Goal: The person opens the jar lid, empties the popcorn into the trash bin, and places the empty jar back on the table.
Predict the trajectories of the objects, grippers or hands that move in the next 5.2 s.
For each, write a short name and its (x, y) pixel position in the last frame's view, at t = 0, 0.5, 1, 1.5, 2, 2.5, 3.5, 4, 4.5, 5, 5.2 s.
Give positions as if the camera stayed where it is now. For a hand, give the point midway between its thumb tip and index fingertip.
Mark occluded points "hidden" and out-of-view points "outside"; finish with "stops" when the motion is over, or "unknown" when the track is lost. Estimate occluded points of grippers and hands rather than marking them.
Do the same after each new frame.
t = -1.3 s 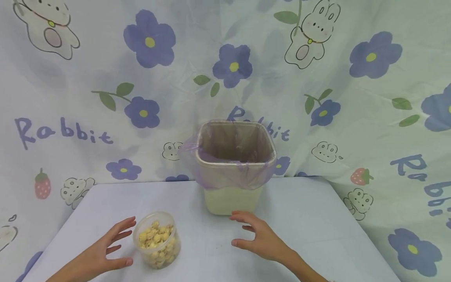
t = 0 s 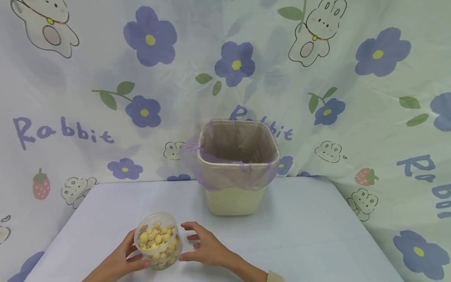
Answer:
clear plastic jar: (159, 244) (163, 243) (172, 243) (187, 242) (210, 238) (226, 233) (232, 236) (231, 237) (234, 226) (232, 240) (232, 239)
clear round jar lid: (156, 231) (160, 231) (170, 230) (185, 228) (210, 224) (227, 218) (234, 220) (234, 220) (236, 211) (234, 223) (234, 222)
yellow popcorn: (159, 243) (162, 241) (172, 240) (186, 238) (210, 234) (226, 228) (232, 231) (232, 230) (234, 221) (232, 235) (232, 233)
left hand: (139, 245) (144, 242) (153, 240) (168, 237) (192, 232) (209, 226) (223, 217) (224, 218) (220, 209) (223, 221) (224, 221)
right hand: (171, 243) (168, 239) (176, 236) (190, 232) (208, 229) (220, 226) (227, 227) (225, 226) (227, 220) (225, 232) (226, 230)

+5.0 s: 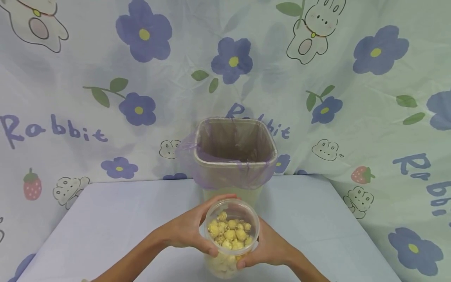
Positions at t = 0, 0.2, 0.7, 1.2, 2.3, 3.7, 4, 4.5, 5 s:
clear plastic jar: (230, 241) (230, 240) (231, 228) (233, 226) (233, 221) (236, 225) (237, 229) (237, 230) (236, 225)
clear round jar lid: (232, 224) (232, 223) (233, 212) (235, 211) (236, 208) (238, 211) (239, 215) (240, 215) (238, 211)
yellow popcorn: (230, 236) (230, 234) (231, 223) (233, 222) (234, 217) (236, 221) (237, 225) (237, 225) (236, 220)
left hand: (221, 222) (222, 222) (222, 213) (218, 208) (225, 210) (223, 212) (220, 213) (225, 214) (222, 210)
right hand: (223, 233) (224, 231) (225, 222) (227, 221) (228, 217) (229, 221) (231, 225) (231, 226) (230, 221)

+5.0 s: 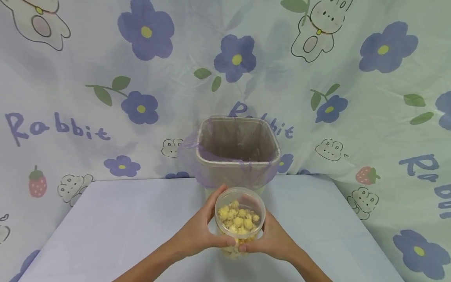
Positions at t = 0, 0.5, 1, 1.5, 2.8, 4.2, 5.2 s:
clear plastic jar: (238, 226) (239, 235) (240, 227) (241, 230) (243, 225) (274, 226) (295, 212)
clear round jar lid: (240, 211) (241, 220) (243, 212) (244, 216) (242, 207) (181, 234) (168, 243)
yellow popcorn: (238, 221) (239, 230) (240, 222) (241, 226) (243, 220) (272, 225) (295, 213)
left hand: (224, 211) (228, 216) (230, 212) (229, 212) (228, 207) (170, 227) (155, 245)
right hand: (232, 222) (232, 228) (235, 223) (236, 225) (237, 221) (269, 220) (291, 208)

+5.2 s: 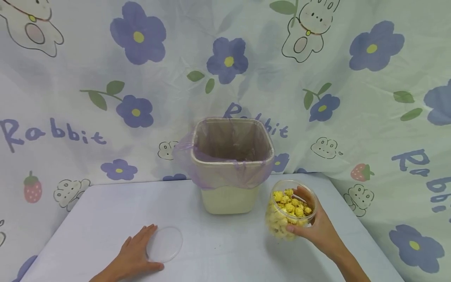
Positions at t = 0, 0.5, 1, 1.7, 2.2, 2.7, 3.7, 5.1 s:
clear plastic jar: (290, 210) (296, 201) (303, 189) (311, 173) (316, 154) (311, 135) (282, 117) (264, 116)
yellow popcorn: (289, 211) (295, 201) (301, 189) (309, 172) (313, 153) (309, 135) (282, 119) (264, 120)
left hand: (152, 247) (161, 194) (177, 149) (197, 127) (196, 131) (195, 131) unknown
right hand: (285, 206) (291, 199) (298, 186) (305, 170) (310, 150) (307, 132) (277, 117) (261, 117)

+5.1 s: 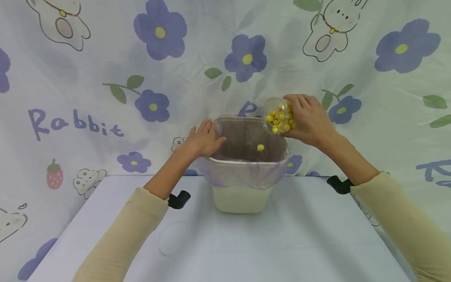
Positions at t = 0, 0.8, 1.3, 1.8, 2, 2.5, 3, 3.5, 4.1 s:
yellow popcorn: (281, 120) (277, 122) (279, 122) (279, 122) (281, 123) (281, 123) (278, 126) (278, 129) (274, 129)

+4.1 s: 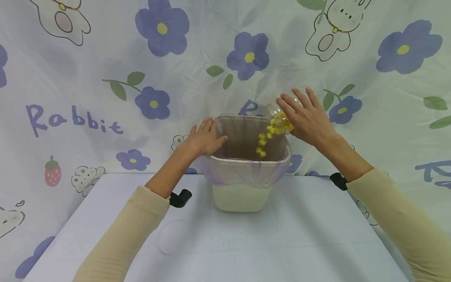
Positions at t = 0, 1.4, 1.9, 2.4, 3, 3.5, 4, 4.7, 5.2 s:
clear plastic jar: (284, 114) (283, 112) (281, 113) (284, 108) (316, 120) (337, 147) (346, 182) (347, 233) (350, 242)
yellow popcorn: (276, 128) (269, 139) hidden hidden hidden hidden hidden hidden hidden
right hand: (278, 114) (276, 110) (277, 112) (282, 109) (311, 114) (334, 140) (345, 175) (348, 227) (353, 238)

